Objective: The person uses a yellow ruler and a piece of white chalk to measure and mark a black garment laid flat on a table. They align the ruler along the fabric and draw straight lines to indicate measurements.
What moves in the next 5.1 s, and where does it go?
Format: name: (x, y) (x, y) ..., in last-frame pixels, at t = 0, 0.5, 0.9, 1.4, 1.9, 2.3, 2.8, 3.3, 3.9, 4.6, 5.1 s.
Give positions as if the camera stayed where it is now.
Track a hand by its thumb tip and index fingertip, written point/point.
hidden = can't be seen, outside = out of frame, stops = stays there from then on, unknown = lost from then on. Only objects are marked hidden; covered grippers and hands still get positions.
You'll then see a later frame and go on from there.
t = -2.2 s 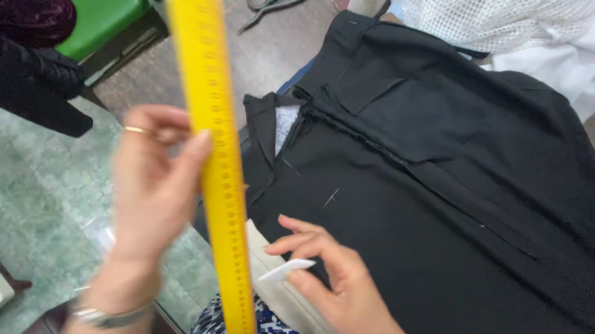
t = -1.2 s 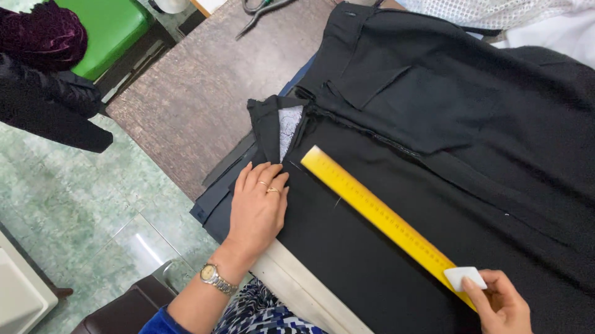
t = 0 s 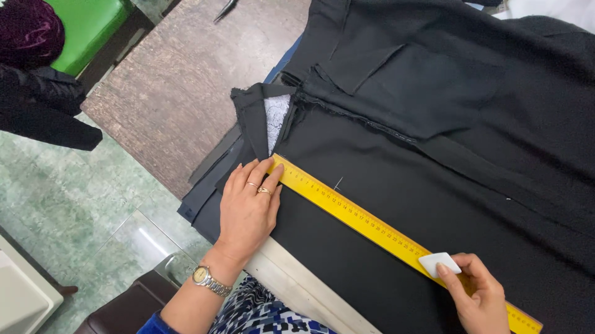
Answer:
yellow ruler: (398, 245) (399, 243) (398, 241) (400, 239) (400, 238) (394, 236) (394, 237) (394, 239) (391, 243) (388, 243) (347, 225)
white tailor's chalk: (439, 263) (439, 260) (439, 258) (440, 253) (440, 251) (439, 249) (439, 246) (439, 250) (436, 256) (430, 247) (304, 166)
left hand: (278, 185)/(280, 166) (278, 186)/(282, 165) (278, 186)/(282, 165) (297, 202)/(290, 165) (305, 218)/(316, 184) (304, 219)/(315, 183) (301, 218)/(315, 183) (300, 219)/(315, 183) (300, 220)/(314, 186) (300, 219)/(314, 185) (303, 229)/(312, 191)
right hand: (440, 269)/(441, 266) (442, 264)/(442, 262) (441, 264)/(441, 262) (442, 258)/(444, 258) (442, 257)/(444, 257) (442, 255)/(443, 255) (442, 251)/(443, 250) (441, 255)/(444, 256) (439, 261)/(440, 261) (434, 250)/(435, 252) (307, 170)/(308, 169)

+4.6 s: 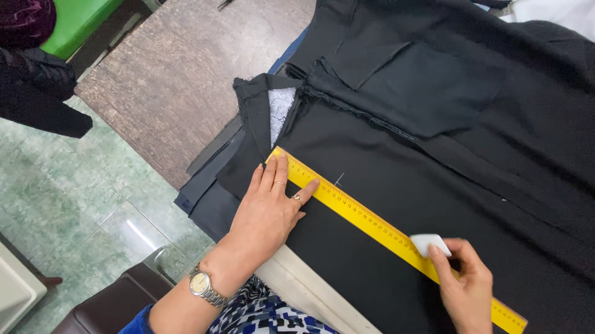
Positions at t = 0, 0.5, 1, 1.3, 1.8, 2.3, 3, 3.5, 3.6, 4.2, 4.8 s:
yellow ruler: (390, 239) (350, 221) (342, 211) (360, 222) (393, 240) (386, 230) (380, 259) (294, 293) (289, 293) (199, 138) outside
white tailor's chalk: (430, 244) (309, 159) (283, 141) (292, 149) (357, 188) (410, 217) (428, 227) (389, 244) (375, 241) (311, 166) (394, 136)
left hand: (303, 213)/(318, 179) (304, 223)/(315, 185) (307, 223)/(313, 189) (309, 221)/(313, 191) (307, 218)/(317, 184) (319, 200)/(324, 179) (328, 227)/(310, 222) (217, 282)/(201, 288) (209, 284)/(196, 290) (140, 86)/(15, 14) outside
right hand: (433, 248)/(434, 249) (312, 164)/(314, 163) (283, 145)/(289, 146) (294, 156)/(299, 156) (362, 195)/(367, 196) (412, 224)/(415, 216) (426, 234)/(430, 225) (384, 251)/(389, 245) (371, 250)/(374, 242) (307, 175)/(316, 170) (391, 141)/(399, 144)

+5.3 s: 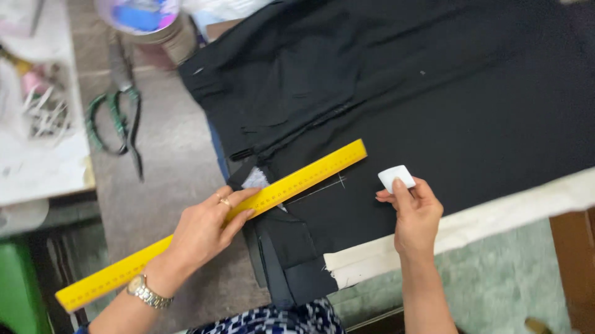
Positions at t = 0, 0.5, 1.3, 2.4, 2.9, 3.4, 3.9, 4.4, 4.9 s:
yellow ruler: (244, 210) (246, 211) (239, 208) (238, 209) (238, 210) (270, 197) (229, 213) (244, 210) (238, 210)
white tailor's chalk: (396, 177) (379, 176) (366, 175) (363, 174) (362, 174) (363, 173) (363, 175) (431, 218) (384, 225)
left hand: (249, 213)/(258, 191) (241, 219)/(250, 194) (240, 216)/(250, 193) (242, 216)/(251, 194) (242, 215)/(251, 193) (262, 206)/(271, 198) (296, 185)/(318, 182) (293, 191)/(322, 181) (293, 191)/(321, 181)
right hand: (397, 183)/(398, 178) (380, 178)/(375, 176) (368, 176)/(363, 174) (365, 175)/(360, 173) (365, 175)/(360, 174) (365, 174)/(360, 173) (366, 176)/(360, 174) (436, 220)/(429, 226) (390, 226)/(386, 229)

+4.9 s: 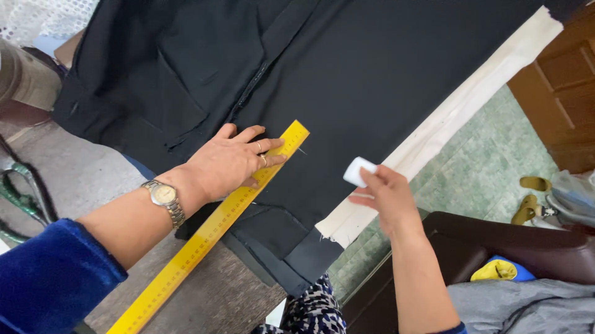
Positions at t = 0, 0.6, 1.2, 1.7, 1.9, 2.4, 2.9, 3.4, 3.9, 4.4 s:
yellow ruler: (210, 232) (208, 232) (207, 235) (205, 238) (205, 238) (202, 242) (201, 242) (198, 244) stops
white tailor's chalk: (360, 172) (353, 185) hidden hidden hidden hidden hidden hidden hidden hidden
right hand: (365, 170)/(364, 175) (359, 185)/(369, 188) (327, 184)/(326, 182) (331, 168)/(333, 164) (319, 162)/(324, 153) (313, 152)/(326, 144) (300, 173)/(314, 160) (283, 208)/(295, 189) (276, 219)/(287, 194) (281, 221)/(289, 192)

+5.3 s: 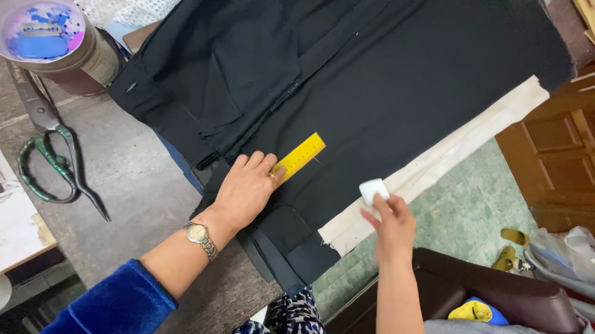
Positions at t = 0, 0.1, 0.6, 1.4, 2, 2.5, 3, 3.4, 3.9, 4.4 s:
yellow ruler: (290, 163) (291, 164) (293, 161) (294, 163) (286, 171) (213, 201) (272, 164) (334, 192) (332, 188) (335, 185)
white tailor's chalk: (374, 191) (366, 183) (350, 192) (356, 178) (364, 177) (375, 170) (353, 86) (376, 88) (354, 103) (348, 103)
left hand: (281, 180)/(278, 175) (279, 181)/(278, 176) (279, 190)/(278, 174) (278, 183)/(279, 175) (273, 190)/(272, 170) (240, 133)/(234, 141) (285, 164)/(269, 171) (342, 194)/(315, 186) (344, 195)/(317, 189) (345, 191)/(320, 186)
right hand: (376, 196)/(378, 196) (370, 188)/(372, 189) (353, 196)/(356, 199) (359, 180)/(355, 181) (369, 182)/(366, 183) (381, 176)/(380, 177) (360, 86)/(360, 81) (379, 88)/(380, 85) (356, 102)/(359, 104) (350, 101)/(352, 103)

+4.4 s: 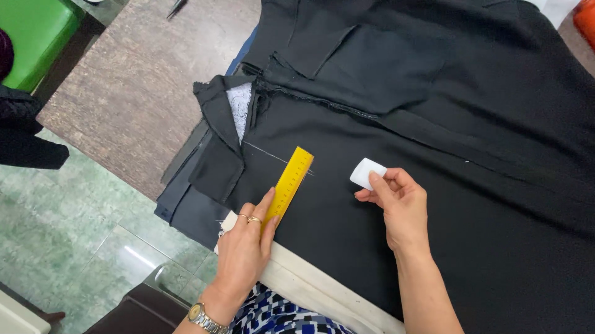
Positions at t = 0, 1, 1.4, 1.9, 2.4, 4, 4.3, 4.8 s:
white tailor's chalk: (368, 173) outside (478, 273) (381, 197) hidden (431, 174) hidden hidden
black garment: (398, 133) (398, 133) (404, 135) (414, 112) (407, 108) (419, 92) (416, 100) (410, 115)
right hand: (371, 174)/(371, 179) outside (484, 284)/(494, 301) (387, 200)/(388, 205) (340, 195)/(346, 186) (439, 189)/(449, 188) unknown

